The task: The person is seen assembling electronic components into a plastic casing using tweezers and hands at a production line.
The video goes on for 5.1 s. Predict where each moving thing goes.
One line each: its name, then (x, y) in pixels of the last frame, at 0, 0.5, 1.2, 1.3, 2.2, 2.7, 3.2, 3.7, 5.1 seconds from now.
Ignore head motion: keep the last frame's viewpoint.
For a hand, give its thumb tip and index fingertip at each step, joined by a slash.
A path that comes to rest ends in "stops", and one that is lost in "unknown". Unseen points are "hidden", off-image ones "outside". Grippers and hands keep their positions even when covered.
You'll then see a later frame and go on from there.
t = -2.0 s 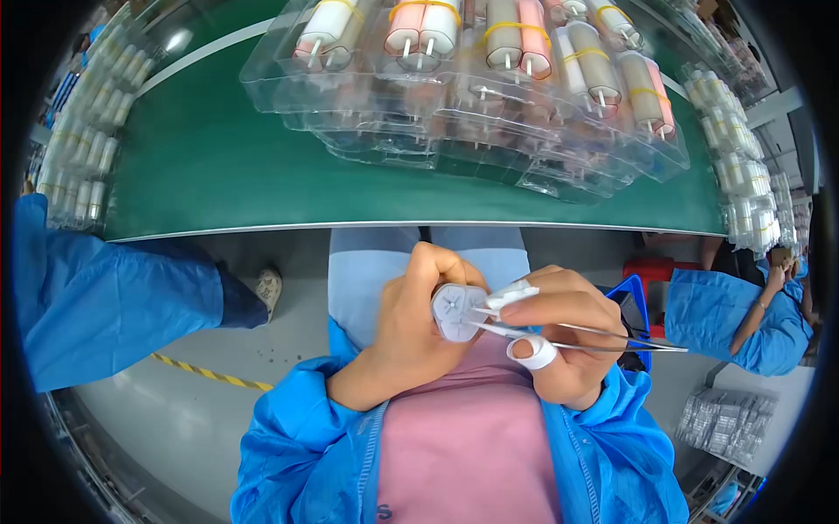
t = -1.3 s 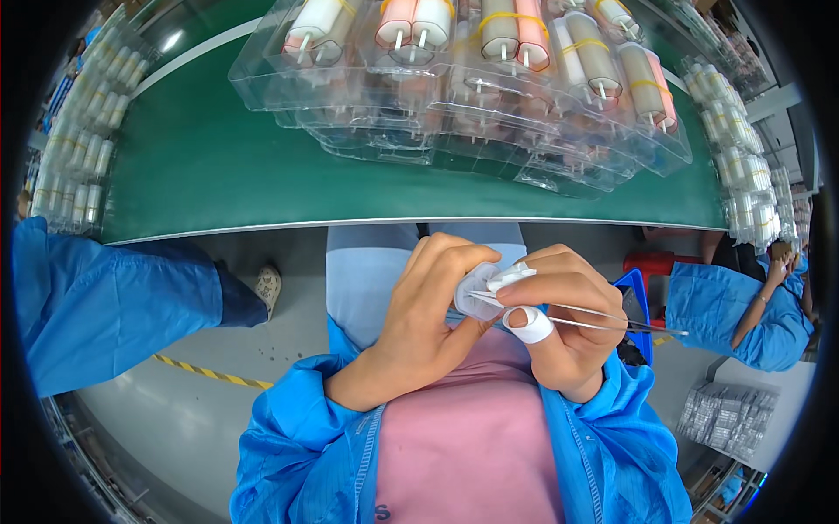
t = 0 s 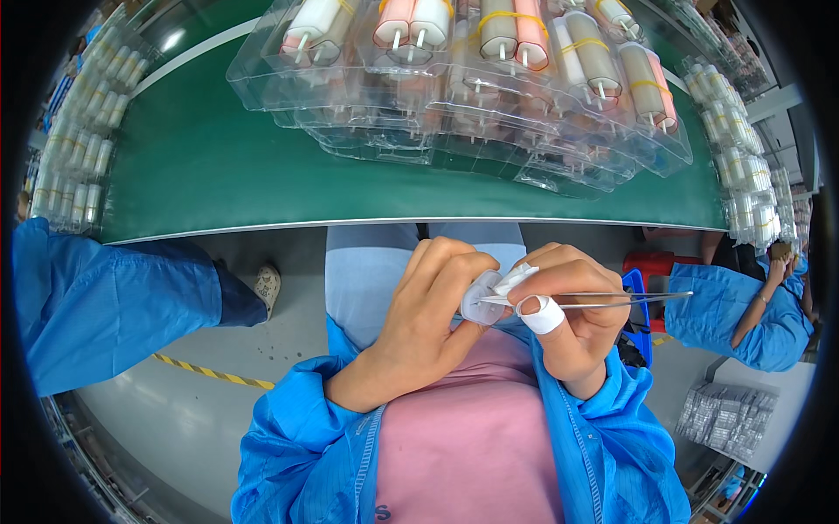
metal tweezers with white tips: (583, 300) (581, 302) (582, 303) (583, 304) (586, 306) (577, 310) (616, 271) (600, 282) (671, 187)
rubber-banded bundle of three tubes: (482, 299) (482, 297) (482, 294) (482, 293) (481, 293) (480, 291) (471, 290) (473, 291) outside
right hand: (510, 307)/(516, 289) (502, 308)/(513, 285) (506, 307)/(515, 288) (508, 307)/(516, 286) (504, 308)/(516, 288) (497, 307)/(506, 289) (544, 278)/(551, 260) (531, 290)/(537, 272) (657, 168)/(646, 166)

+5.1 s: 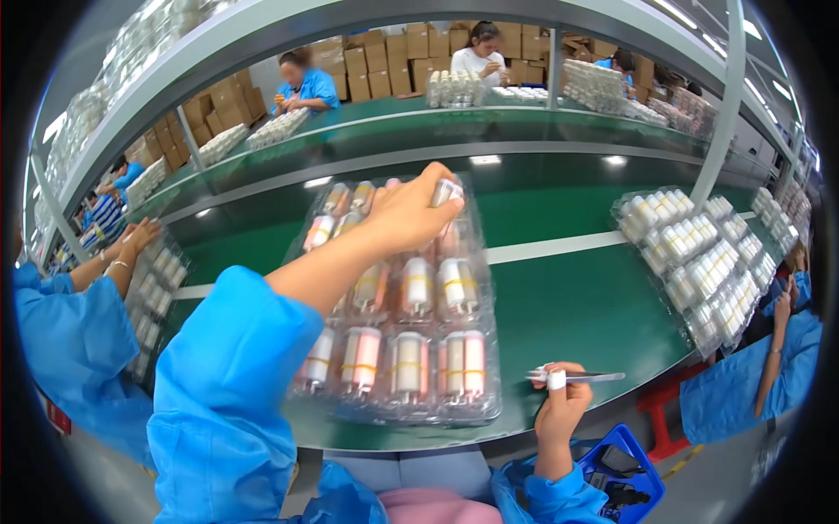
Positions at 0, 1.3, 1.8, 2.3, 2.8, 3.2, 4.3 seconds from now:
metal tweezers with white tips: (577, 377) (569, 380) (567, 373) (583, 427) (433, 489) (415, 490) (418, 490)
rubber-banded bundle of three tubes: (337, 199) (338, 197) (295, 164) (293, 448) (374, 472) stops
left hand: (461, 209)/(448, 185) (347, 204)/(343, 189) (294, 157)/(296, 145) (337, 464)/(312, 442) (402, 474)/(386, 464) (401, 477)/(386, 466) (407, 480)/(390, 468)
right hand: (556, 370)/(551, 369) (539, 375)/(546, 363) (545, 368)/(546, 358) (573, 421)/(565, 415) (397, 496)/(400, 476) (382, 494)/(380, 478) (383, 491)/(386, 478)

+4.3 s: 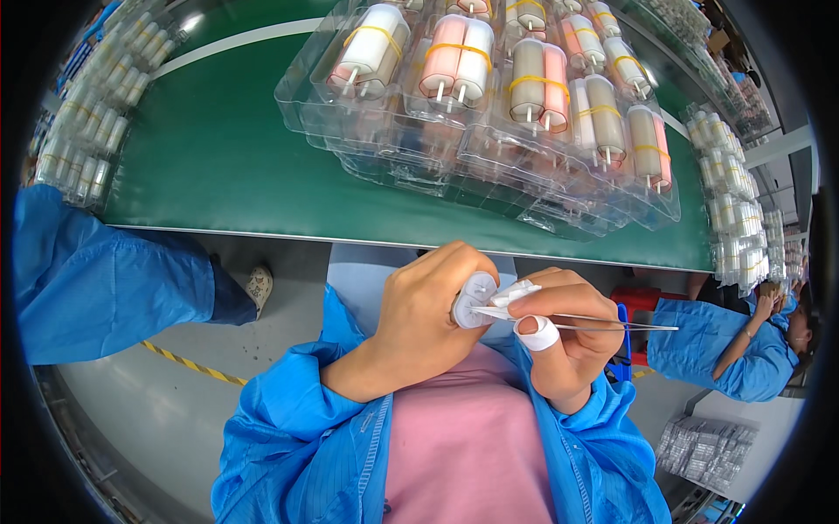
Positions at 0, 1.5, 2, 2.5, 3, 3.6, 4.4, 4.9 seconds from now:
metal tweezers with white tips: (574, 321) (573, 321) (573, 332) (577, 330) (579, 328) (580, 327) (574, 336) (590, 314)
rubber-banded bundle of three tubes: (473, 300) (473, 300) (474, 301) (472, 308) (473, 317) (472, 317) (471, 316) (467, 310)
left hand: (494, 307)/(488, 284) (488, 302)/(482, 284) (492, 307)/(486, 287) (490, 307)/(479, 284) (504, 316)/(489, 295) (505, 316)/(488, 297) (491, 316)/(483, 295) (512, 319)/(486, 299)
right hand: (501, 324)/(518, 301) (502, 322)/(509, 298) (497, 327)/(509, 308) (505, 329)/(512, 308) (508, 324)/(520, 301) (505, 320)/(515, 303) (493, 327)/(502, 307) (520, 314)/(534, 295)

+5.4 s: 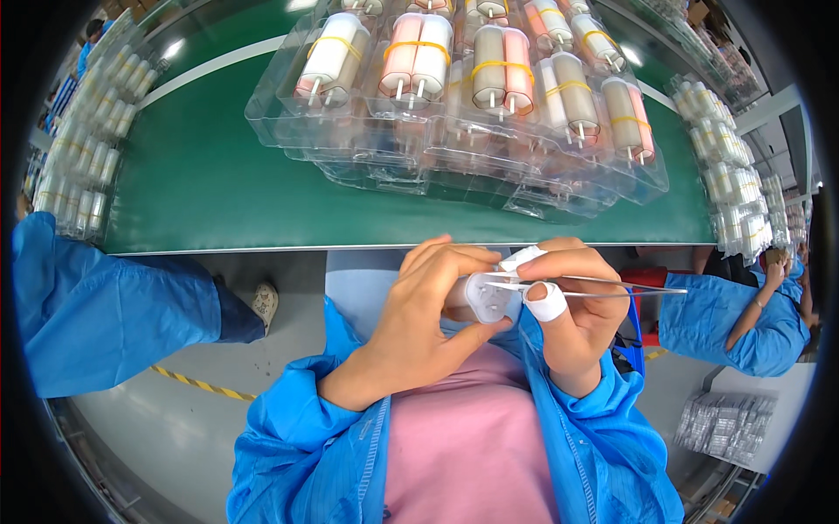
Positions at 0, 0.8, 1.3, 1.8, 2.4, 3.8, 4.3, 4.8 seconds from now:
metal tweezers with white tips: (585, 286) (562, 325) (568, 329) (566, 325) (564, 325) (564, 338) (569, 318) (573, 310)
rubber-banded bundle of three tubes: (482, 296) (461, 304) (465, 307) (465, 306) (463, 304) (463, 306) (462, 309) (466, 314)
left hand: (494, 315)/(486, 264) (494, 314)/(485, 286) (494, 318)/(486, 290) (492, 315)/(484, 287) (491, 316)/(485, 287) (491, 314)/(480, 288) (501, 318)/(483, 291) (509, 325)/(489, 295)
right hand: (517, 292)/(527, 266) (483, 332)/(495, 311) (489, 333)/(502, 314) (489, 330)/(499, 313) (484, 327)/(495, 311) (477, 335)/(487, 318) (493, 324)/(501, 304) (501, 313)/(508, 293)

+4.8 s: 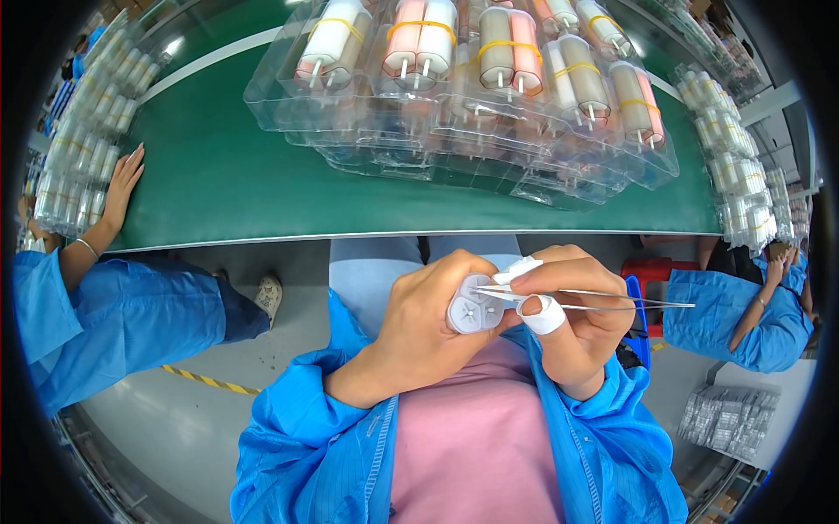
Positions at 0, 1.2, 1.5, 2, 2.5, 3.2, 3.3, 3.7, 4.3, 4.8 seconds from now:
metal tweezers with white tips: (585, 299) (590, 299) (588, 302) (577, 312) (602, 296) (599, 315) (605, 293) (596, 304) (605, 305) (590, 345)
rubber-banded bundle of three tubes: (475, 304) (478, 305) (478, 306) (476, 301) (472, 307) (472, 291) (482, 286) (473, 297) (465, 317) (470, 312)
left hand: (518, 314)/(498, 284) (520, 315)/(501, 284) (516, 314)/(498, 286) (494, 299)/(485, 274) (519, 329)/(499, 293) (510, 325)/(502, 269) (507, 323)/(498, 260) (518, 317)/(492, 259) (520, 321)/(493, 297) (502, 311)/(490, 291)
right hand: (511, 302)/(519, 281) (520, 301)/(526, 280) (513, 302)/(519, 286) (499, 298)/(500, 284) (530, 303)/(538, 280) (524, 320)/(539, 290) (531, 301)/(545, 273) (524, 314)/(536, 285) (539, 323)/(549, 291) (502, 363)/(519, 330)

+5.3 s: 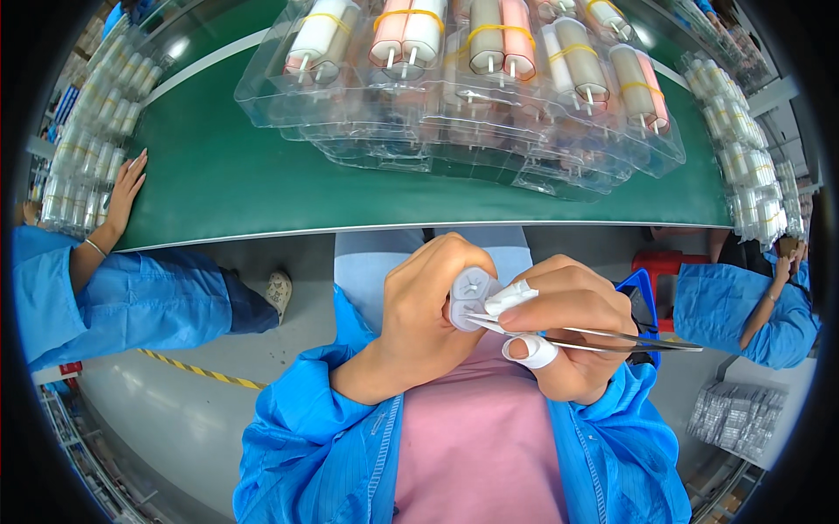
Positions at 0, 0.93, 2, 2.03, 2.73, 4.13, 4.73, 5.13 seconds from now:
metal tweezers with white tips: (583, 337) (586, 324) (581, 346) (578, 350) (585, 321) (583, 322) (607, 294) (594, 309)
left hand: (504, 299)/(487, 279) (498, 299)/(487, 277) (491, 288)/(480, 271) (488, 285)/(477, 269) (512, 312)/(494, 285) (509, 313)/(493, 286) (519, 316)/(492, 292) (518, 321)/(500, 292)
right hand: (492, 345)/(507, 315) (499, 329)/(513, 308) (483, 324)/(492, 304) (482, 323)/(491, 303) (499, 325)/(512, 301) (497, 314)/(504, 295) (524, 300)/(534, 273) (506, 310)/(514, 290)

